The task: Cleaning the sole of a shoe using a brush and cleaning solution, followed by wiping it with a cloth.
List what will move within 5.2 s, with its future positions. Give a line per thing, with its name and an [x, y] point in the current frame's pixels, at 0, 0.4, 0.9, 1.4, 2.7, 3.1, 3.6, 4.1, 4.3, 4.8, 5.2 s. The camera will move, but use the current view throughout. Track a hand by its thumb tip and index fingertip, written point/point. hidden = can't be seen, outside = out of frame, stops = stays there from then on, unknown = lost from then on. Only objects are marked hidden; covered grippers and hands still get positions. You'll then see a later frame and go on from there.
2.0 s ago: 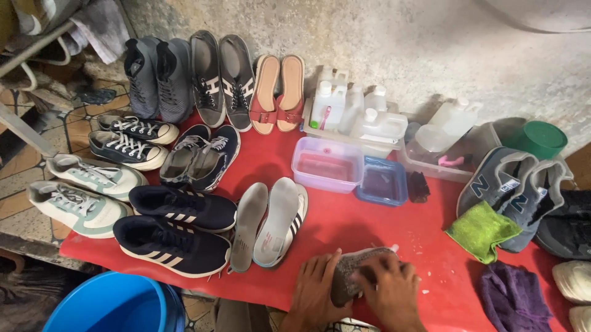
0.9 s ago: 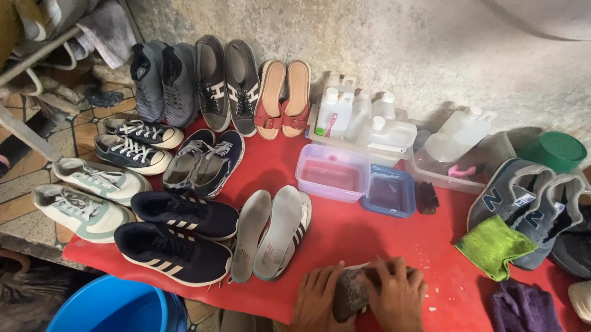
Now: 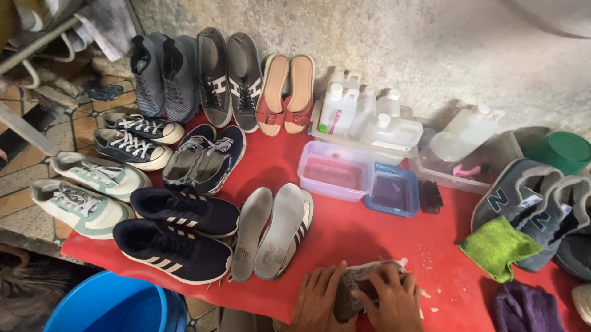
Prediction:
black scrubbing brush: [379, 288] [392, 283] [392, 293] [381, 299] [387, 301] [390, 294] [388, 276] [384, 276] [373, 282] [371, 281] [389, 287]
right hand: [353, 292]/[364, 279] [364, 285]/[379, 272] [364, 294]/[377, 279] [351, 301]/[363, 289] [355, 305]/[370, 290] [364, 287]/[381, 282] [360, 275]/[378, 268] [355, 278]/[369, 267] [344, 286]/[356, 273] [345, 285]/[357, 273] [363, 288]/[382, 277]

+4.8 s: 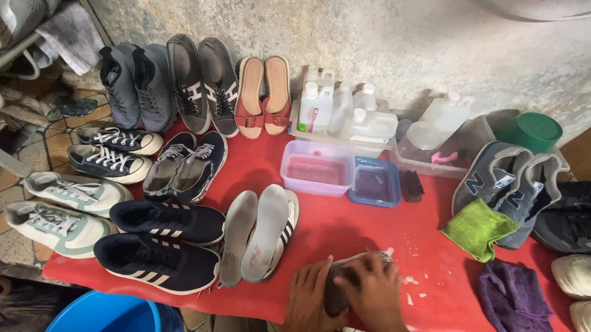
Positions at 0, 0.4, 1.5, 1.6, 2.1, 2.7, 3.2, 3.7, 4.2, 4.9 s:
black scrubbing brush: [361, 274] [379, 278] [405, 285] [399, 290] [405, 282] [397, 272] [387, 266] [384, 264] [375, 259] [369, 263]
left hand: [348, 307]/[330, 259] [345, 303]/[332, 258] [345, 303]/[332, 258] [343, 304]/[331, 258] [347, 302]/[332, 258] [352, 301]/[333, 259] [354, 299]/[332, 257] [328, 279]/[331, 258] [352, 297]/[330, 257] [329, 280]/[330, 258]
right hand: [336, 280]/[347, 267] [354, 281]/[372, 269] [377, 288]/[390, 271] [372, 294]/[382, 278] [382, 284]/[388, 270] [373, 274]/[380, 260] [360, 271]/[365, 258] [357, 269]/[364, 259] [348, 266]/[360, 254] [343, 270]/[353, 258]

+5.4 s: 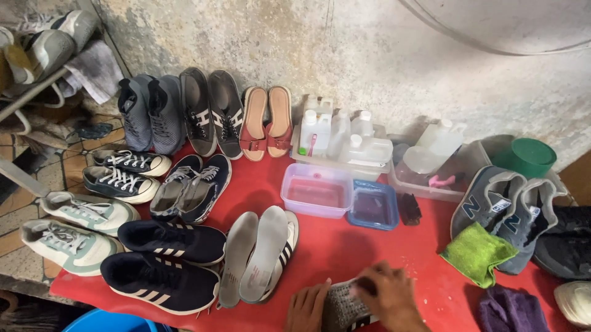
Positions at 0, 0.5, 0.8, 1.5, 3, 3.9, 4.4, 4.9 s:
upturned white striped sneaker with grey sole: [346, 305] [350, 303] [353, 301] [355, 300] [359, 301] [360, 298] stops
black scrubbing brush: [375, 285] [381, 288] [391, 284] [392, 299] [396, 318] [397, 322] [380, 319] [374, 318]
left hand: [326, 304]/[327, 280] [328, 306]/[328, 281] [325, 302]/[327, 280] [322, 300]/[329, 282] [325, 304]/[331, 283] [324, 298]/[330, 280] [344, 312]/[327, 279] [332, 305]/[327, 278]
right hand: [351, 290]/[360, 281] [354, 293]/[364, 283] [367, 283]/[374, 275] [368, 305]/[372, 291] [371, 316]/[385, 304] [374, 314]/[388, 307] [352, 314]/[368, 305] [346, 319]/[360, 305]

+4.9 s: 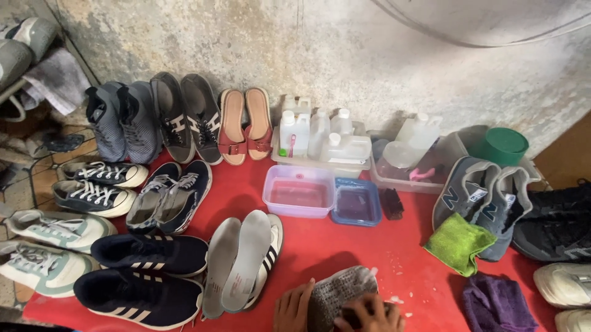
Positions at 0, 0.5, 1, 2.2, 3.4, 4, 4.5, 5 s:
black scrubbing brush: [362, 315] [364, 309] [370, 304] [388, 293] [354, 294] [361, 289] [357, 295] [362, 299]
left hand: [317, 307]/[311, 280] [308, 300]/[312, 279] [307, 300]/[311, 280] [330, 321]/[312, 280] [334, 316]/[312, 280] [335, 321]/[311, 281] [310, 302]/[310, 280] [308, 299]/[311, 281]
right hand: [334, 318]/[348, 303] [335, 314]/[350, 300] [342, 310]/[357, 296] [361, 296]/[373, 282] [326, 304]/[339, 289] [335, 293]/[347, 280] [332, 303]/[339, 291] [333, 307]/[342, 294]

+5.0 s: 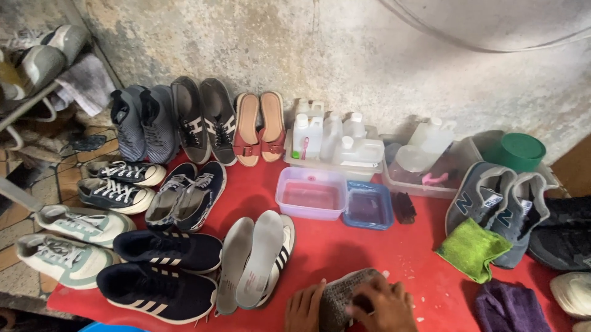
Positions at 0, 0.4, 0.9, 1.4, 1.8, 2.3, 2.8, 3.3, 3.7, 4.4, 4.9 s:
black scrubbing brush: [373, 302] [393, 286] [394, 285] [393, 276] [377, 281] [372, 274] [367, 279] [394, 274] [395, 283] [404, 294] [408, 295]
right hand: [344, 308]/[353, 296] [368, 285]/[384, 276] [367, 286]/[377, 278] [367, 275]/[375, 271] [349, 285]/[358, 277] [348, 278]/[357, 269] [342, 283]/[354, 274] [366, 275]/[377, 269] [373, 284]/[379, 276] [386, 295]/[390, 285] [387, 295]/[398, 284]

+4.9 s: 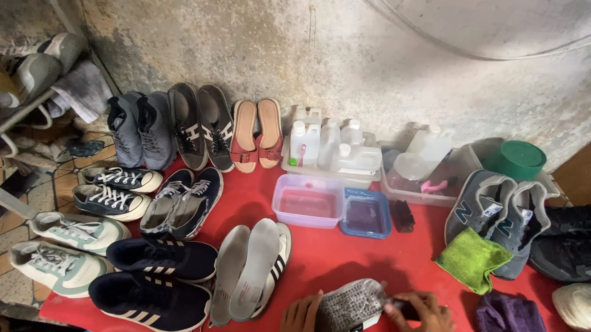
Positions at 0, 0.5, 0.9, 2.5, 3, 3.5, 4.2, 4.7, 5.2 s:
upturned white striped sneaker with grey sole: [351, 305] [350, 304] [351, 305] hidden hidden [356, 311] [348, 316] [338, 319] [333, 324]
black scrubbing brush: [406, 308] [381, 323] [385, 319] outside outside outside hidden hidden hidden
purple cloth: [510, 314] [510, 314] [510, 314] hidden hidden [390, 290] [365, 293] [349, 303] [357, 306]
right hand: [385, 307]/[397, 295] [354, 326]/[365, 308] [355, 317]/[369, 306] unknown

